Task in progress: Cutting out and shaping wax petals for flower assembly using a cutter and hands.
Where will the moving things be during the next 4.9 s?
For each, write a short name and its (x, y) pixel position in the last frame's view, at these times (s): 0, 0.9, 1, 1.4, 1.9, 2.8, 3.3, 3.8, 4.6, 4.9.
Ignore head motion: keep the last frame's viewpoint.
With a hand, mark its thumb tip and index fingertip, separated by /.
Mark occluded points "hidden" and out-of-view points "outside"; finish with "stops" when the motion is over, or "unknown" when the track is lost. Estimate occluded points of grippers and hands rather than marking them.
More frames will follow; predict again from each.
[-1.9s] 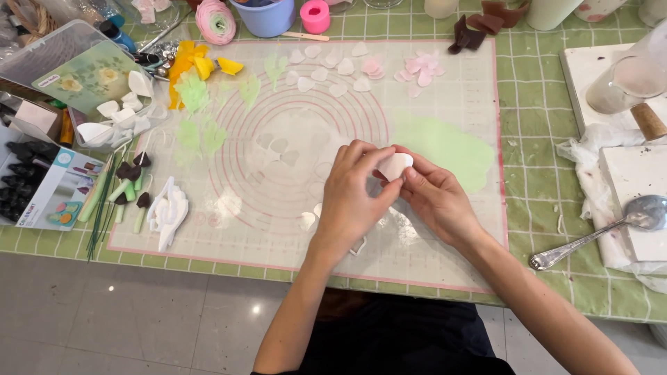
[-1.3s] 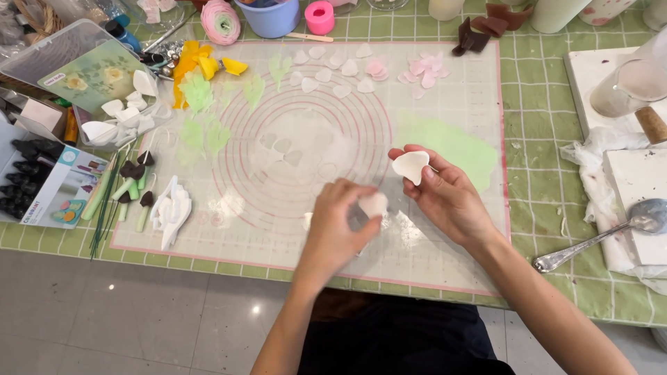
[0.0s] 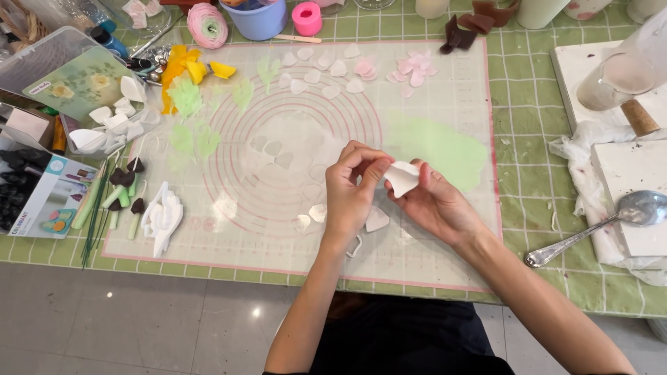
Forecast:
white petal mold, concave half: (402, 178) (384, 174) (384, 173) (383, 168) (392, 158) (396, 158) (398, 157) (407, 155) (430, 184) (420, 173)
white petal outline cutter: (354, 246) (354, 246) (354, 246) (354, 246) (354, 246) (354, 246) (354, 246) (354, 246) (345, 256) (287, 162)
thin white wax petal: (401, 175) (382, 172) (382, 172) (380, 167) (388, 158) (389, 159) (275, 98) stops
left hand: (388, 162)/(391, 162) (381, 164)/(377, 159) (376, 161)/(375, 157) (377, 164)/(368, 156) (387, 173)/(381, 158) (389, 173)/(384, 166) (269, 101)/(272, 99) (270, 104)/(269, 104) (354, 270)/(354, 253) (303, 176)/(297, 148)
right hand: (432, 166)/(415, 174) (404, 175)/(390, 164) (404, 175)/(391, 165) (398, 176)/(393, 159) (405, 170)/(411, 155) (410, 171)/(415, 162) (417, 168)/(422, 162) (428, 164)/(427, 159) (436, 161)/(426, 158) (390, 179)/(391, 181)

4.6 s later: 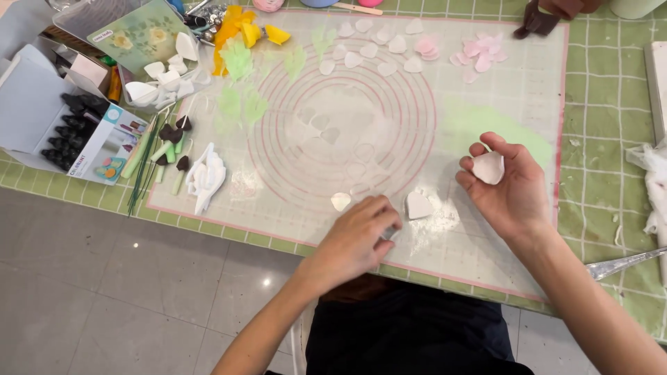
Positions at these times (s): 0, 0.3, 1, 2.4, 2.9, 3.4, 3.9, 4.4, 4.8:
white petal mold, concave half: (488, 168) (478, 155) (414, 130) hidden hidden (418, 131) (431, 143) (477, 180) (483, 177)
white petal outline cutter: (390, 230) (343, 127) (376, 129) (381, 126) (387, 126) (384, 126) (401, 135) (430, 179) (425, 179)
thin white wax petal: hidden hidden hidden hidden hidden hidden (400, 133) (430, 180) (433, 180)
left hand: (391, 247)/(393, 230) (351, 144)/(350, 114) (380, 146)/(386, 111) (382, 143)/(380, 120) (381, 141)/(382, 125) (383, 142)/(385, 118) (401, 140)/(396, 126) (432, 178)/(429, 169) (429, 174)/(420, 169)
right hand: (499, 143)/(488, 140) (445, 157)/(444, 160) (390, 138)/(387, 118) (394, 144)/(391, 121) (406, 134)/(392, 121) (407, 132)/(395, 122) (408, 155)/(406, 117) (440, 190)/(429, 162) (445, 182)/(440, 176)

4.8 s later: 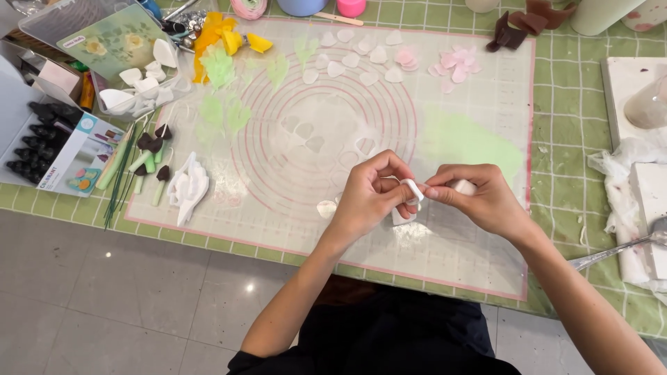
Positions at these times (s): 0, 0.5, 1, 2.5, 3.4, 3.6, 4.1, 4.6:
white petal mold, concave half: (465, 187) (487, 183) (451, 191) (429, 164) (444, 154) (433, 156) (436, 159) (431, 163)
white petal mold, convex half: (401, 217) (401, 217) (401, 217) (401, 217) (400, 212) (412, 170) (429, 165) (431, 170)
white petal outline cutter: (412, 191) (430, 218) (446, 229) stops
thin white wax petal: (418, 191) (446, 162) (423, 164) (427, 160) (444, 152) (433, 153) hidden hidden
left hand: (414, 185)/(406, 181) (426, 233)/(444, 222) (419, 174)/(415, 163) (427, 165)/(419, 163) (400, 225)/(408, 199) (425, 191)/(419, 149) (433, 176)/(439, 137) (432, 171)/(434, 150)
right hand: (429, 193)/(424, 187) (462, 167)/(454, 174) (446, 168)/(436, 178) (447, 152)/(416, 144) (467, 150)/(439, 141) (460, 152)/(429, 145) (442, 158)/(415, 146) (431, 174)/(421, 156)

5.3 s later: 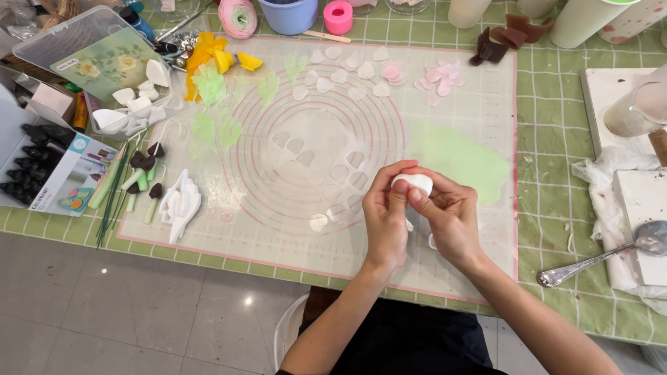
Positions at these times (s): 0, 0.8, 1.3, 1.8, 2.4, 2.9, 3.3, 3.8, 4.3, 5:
white petal mold, concave half: (414, 182) (421, 179) (424, 182) (417, 190) (416, 190) (421, 189) (417, 186) (458, 182) (476, 184) (427, 182)
white petal mold, convex half: (412, 187) (406, 183) (402, 227) stops
white petal outline cutter: (432, 242) (432, 242) (432, 242) (432, 242) (432, 242) (432, 242) (432, 242) (432, 242) (432, 242) (328, 160)
thin white wax petal: hidden hidden (423, 180) (416, 189) (416, 186) (422, 181) (404, 164) (354, 38) (352, 60) (352, 60)
left hand: (403, 177)/(414, 166) (411, 188)/(409, 163) (406, 207)/(399, 189) (403, 191)/(403, 177) (399, 188)/(414, 162) (411, 197)/(421, 188) (398, 157)/(403, 152) (360, 47)/(356, 34) (416, 255)/(431, 229) (330, 177)/(340, 152)
right hand: (412, 190)/(406, 170) (428, 181)/(410, 166) (445, 173)/(412, 166) (436, 179)/(413, 186) (438, 175)/(430, 187) (434, 177)/(421, 188) (439, 170)/(415, 180) (466, 161)/(449, 172) (477, 165)/(474, 153) (417, 164)/(408, 165)

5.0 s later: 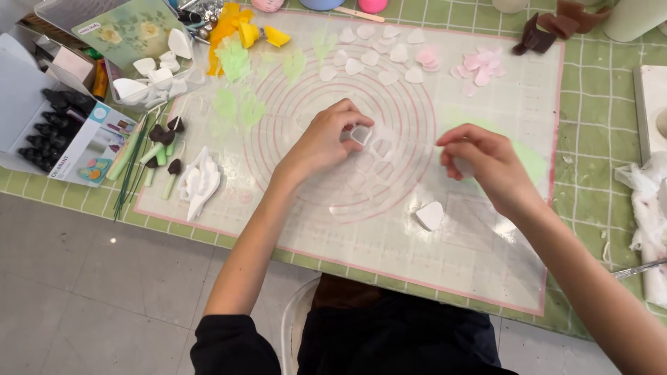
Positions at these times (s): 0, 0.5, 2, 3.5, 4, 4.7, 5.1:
white petal mold, concave half: (464, 165) (411, 136) hidden hidden hidden (459, 177) (471, 186)
white petal outline cutter: (361, 134) (362, 132) (357, 131) (362, 138) (357, 135) (415, 167) (429, 177)
thin white wax petal: hidden hidden hidden hidden hidden (415, 166) (429, 177)
left hand: (359, 153)/(372, 128) (361, 145)/(373, 118) (356, 138)/(357, 128) (360, 150)/(362, 131) (357, 134)/(362, 119) (416, 167)/(417, 154) (429, 176)/(431, 165)
right hand: (455, 145)/(444, 146) (383, 144)/(381, 124) (363, 141)/(366, 135) (404, 132)/(383, 123) (404, 133)/(383, 121) (424, 178)/(416, 149) (433, 189)/(427, 161)

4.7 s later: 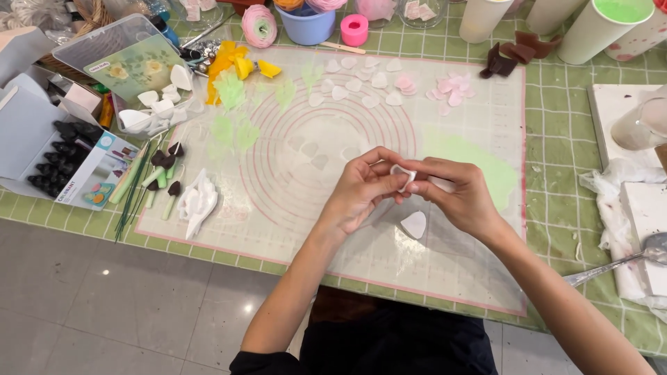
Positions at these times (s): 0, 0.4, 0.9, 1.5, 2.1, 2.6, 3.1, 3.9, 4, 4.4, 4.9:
white petal mold, concave half: (443, 184) (455, 192) (461, 189) (462, 192) (446, 199) (433, 178) (434, 170) (425, 174) (423, 177) (434, 175) (438, 169)
white petal mold, convex half: (414, 224) (414, 224) (414, 224) (414, 224) (414, 224) (414, 224) (414, 224) (414, 224) (414, 224) (414, 224) (426, 182)
white petal outline cutter: (402, 177) (416, 187) (413, 186) (435, 227) (442, 242) stops
thin white wax petal: (402, 177) (416, 187) (418, 185) (438, 159) (422, 167) (430, 167) (434, 167) (424, 172) (423, 175) (433, 174) (438, 167)
left hand: (403, 178)/(404, 166) (416, 185)/(417, 176) (416, 182)/(408, 176) (430, 223)/(442, 217) (424, 172)/(419, 170) (426, 163)/(428, 164) (428, 168)/(427, 170) (427, 172)/(420, 159) (430, 172)/(415, 164) (421, 173)/(412, 167) (439, 196)/(429, 160)
right hand: (411, 187)/(402, 161) (421, 197)/(413, 172) (428, 187)/(420, 180) (453, 165)/(446, 173) (440, 176)/(430, 183) (453, 167)/(427, 160) (451, 172)/(427, 154) (436, 181)/(417, 160) (433, 185)/(414, 164) (452, 167)/(427, 166) (461, 166)/(437, 160)

